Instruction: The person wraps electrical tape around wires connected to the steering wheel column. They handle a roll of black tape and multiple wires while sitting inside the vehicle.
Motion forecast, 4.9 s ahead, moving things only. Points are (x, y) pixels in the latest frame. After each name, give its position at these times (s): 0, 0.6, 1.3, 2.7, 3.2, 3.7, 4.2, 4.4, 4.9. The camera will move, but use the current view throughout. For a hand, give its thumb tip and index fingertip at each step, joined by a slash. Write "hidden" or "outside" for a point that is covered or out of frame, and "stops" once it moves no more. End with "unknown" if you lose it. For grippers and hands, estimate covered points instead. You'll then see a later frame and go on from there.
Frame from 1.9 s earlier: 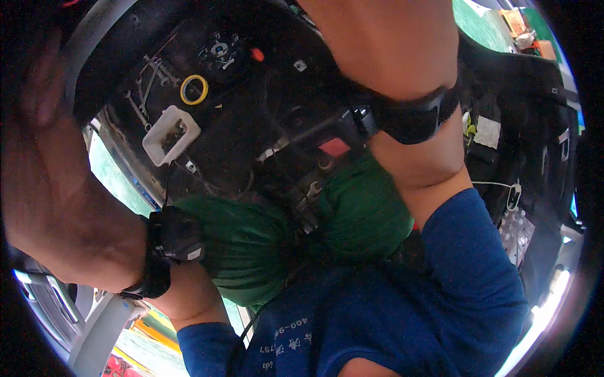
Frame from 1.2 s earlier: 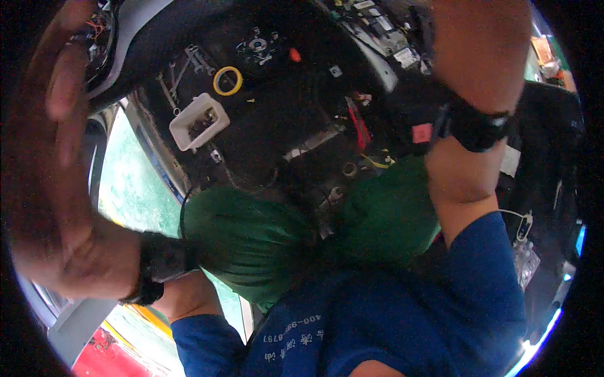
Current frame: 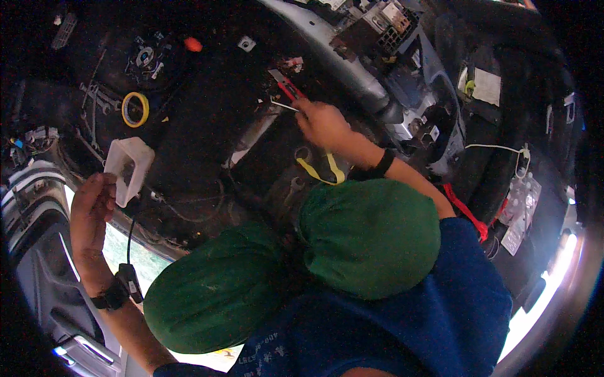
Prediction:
black electrical tape roll: (303, 154) (306, 118) (315, 13) hidden outside outside hidden hidden hidden
left hand: (94, 179)/(105, 181) (112, 158)/(122, 167) unknown
right hand: (297, 120)/(294, 107) (299, 151)/(292, 138) unknown

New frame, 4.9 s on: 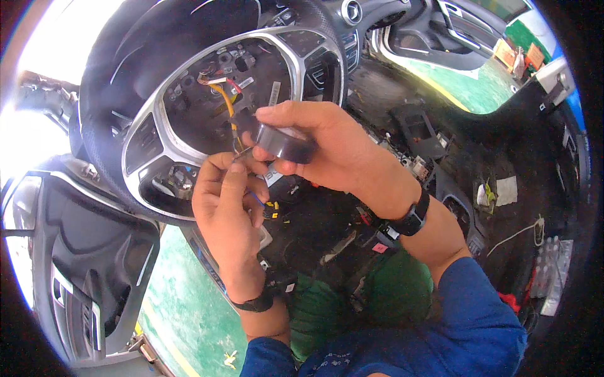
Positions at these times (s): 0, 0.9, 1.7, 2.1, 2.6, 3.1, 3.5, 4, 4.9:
black electrical tape roll: (284, 141) (276, 137) (272, 129) (272, 131) (274, 135) (280, 139) (282, 141) (280, 141) (248, 168)
yellow-sleeved wire harness with red and blue leads: (236, 141) (220, 137) (226, 139) (226, 140) (226, 138) (228, 136) (231, 135) (234, 137) (237, 129)
left hand: (235, 161)/(242, 162) (250, 172)/(243, 175) (253, 177)/(246, 175) (253, 175)/(247, 174) (255, 171)/(245, 173) (245, 163)/(227, 153) (244, 164)/(233, 156) (247, 162)/(236, 152) (255, 168)/(244, 154)
right hand: (268, 109)/(253, 128) (249, 124)/(243, 131) (240, 128)/(240, 137) (242, 129)/(242, 137) (246, 125)/(242, 134) (252, 125)/(242, 133) (257, 131)/(247, 132) (261, 127)/(252, 131) (251, 143)/(248, 139)

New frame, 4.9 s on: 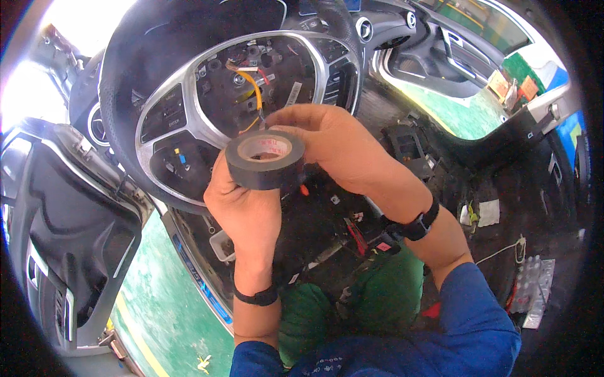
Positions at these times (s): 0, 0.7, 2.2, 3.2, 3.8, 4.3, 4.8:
black electrical tape roll: (265, 158) (270, 165) (286, 157) (285, 164) (294, 150) (294, 138) (291, 135)
yellow-sleeved wire harness with red and blue leads: (260, 119) (269, 117) (280, 114) (268, 122) (261, 123) (264, 116) (264, 117)
left hand: (271, 159)/(263, 144) (301, 175)/(252, 129) (290, 169)/(278, 146) (274, 137)/(275, 144) (265, 138)/(268, 141) (268, 134)/(269, 139) (268, 131)/(269, 135)
right hand: (274, 133)/(267, 130) (283, 132)/(276, 126) (296, 121)/(295, 123) (303, 153)/(300, 136) (309, 145)/(293, 123) (316, 135)/(303, 123) (316, 132)/(310, 131)

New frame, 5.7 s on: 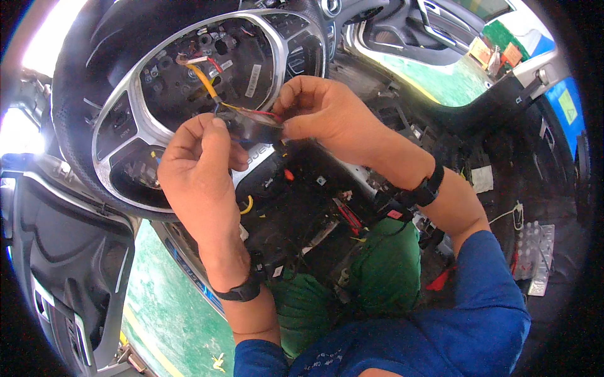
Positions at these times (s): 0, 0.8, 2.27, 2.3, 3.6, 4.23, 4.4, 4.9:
black electrical tape roll: (255, 127) (260, 125) (258, 120) (258, 118) (244, 163) (244, 161) (239, 163) (247, 160)
yellow-sleeved wire harness with red and blue leads: (220, 104) (219, 102) (231, 114) (232, 114) (228, 104) (226, 106) (226, 106) (237, 106)
left hand: (213, 120)/(225, 122) (219, 119)/(232, 120) (243, 129)/(241, 132) (246, 128)/(243, 132) (258, 149)/(244, 140) (273, 133)/(232, 114) (259, 143)/(229, 126) (270, 150)/(242, 123)
right hand: (285, 133)/(270, 116) (270, 134)/(252, 91) (250, 150)/(256, 123) (250, 148)/(258, 122) (238, 113)/(237, 107) (239, 118)/(232, 100) (238, 114)/(231, 104) (264, 137)/(248, 107)

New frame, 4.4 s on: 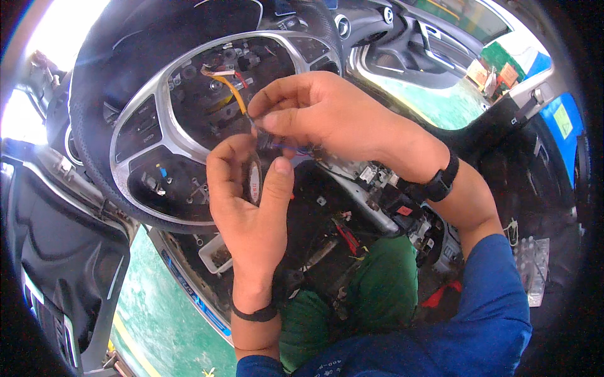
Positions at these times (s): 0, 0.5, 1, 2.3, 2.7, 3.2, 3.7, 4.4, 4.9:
black electrical tape roll: (260, 179) (267, 177) (268, 174) (265, 181) (269, 181) (265, 183) (253, 184) (287, 183) (293, 175)
yellow-sleeved wire harness with red and blue leads: (250, 122) (261, 123) (257, 122) (256, 125) (258, 125) (261, 121) (262, 120) (253, 133) (263, 133)
left hand: (282, 161)/(250, 141) (293, 168)/(264, 140) (292, 168)/(264, 136) (291, 174)/(256, 146) (294, 172)/(259, 146) (283, 167)/(264, 151) (266, 165)/(265, 152) (270, 161)/(268, 147) (276, 158)/(272, 156)
right hand: (264, 131)/(254, 120) (288, 155)/(270, 125) (291, 149)/(289, 132) (271, 137)/(272, 142) (280, 145)/(281, 137) (281, 141)/(273, 140) (283, 140)/(272, 138) (292, 147)/(270, 140) (309, 148)/(285, 134)

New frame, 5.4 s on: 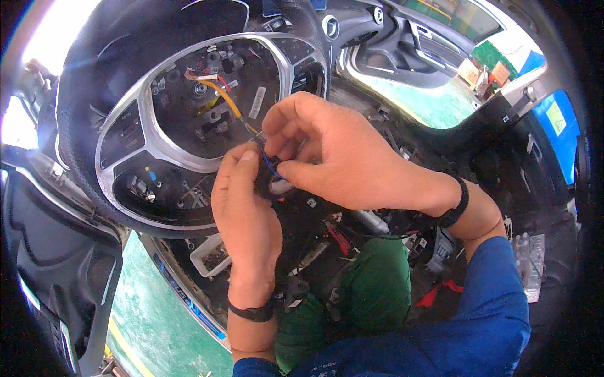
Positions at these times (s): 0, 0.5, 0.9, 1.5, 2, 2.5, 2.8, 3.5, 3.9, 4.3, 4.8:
black electrical tape roll: (276, 181) (274, 162) (283, 140) (273, 134) (291, 129) (321, 137) (319, 139) (314, 128) (266, 132) (250, 140) (221, 188)
yellow-sleeved wire harness with red and blue leads: (251, 131) (234, 128) (239, 119) (238, 114) (234, 112) (254, 120) (253, 121) (250, 123) (241, 110) (231, 112) (230, 131)
left hand: (259, 154)/(261, 145) (257, 155)/(257, 142) (259, 155)/(252, 139) (241, 155)/(241, 136) (252, 152)/(247, 127) (245, 141)/(264, 130) (256, 132)/(276, 132) (269, 136)/(277, 140) (271, 139)/(275, 132) (282, 187)/(235, 134) (211, 166)/(215, 150)
right hand: (285, 167)/(276, 132) (286, 159)/(276, 148) (305, 140)/(282, 128) (298, 129)/(282, 110) (299, 142)/(290, 112) (324, 146)/(317, 128) (332, 147)/(322, 132) (328, 145)/(317, 131) (283, 152)/(269, 112) (271, 159)/(261, 118) (277, 144)/(261, 127)

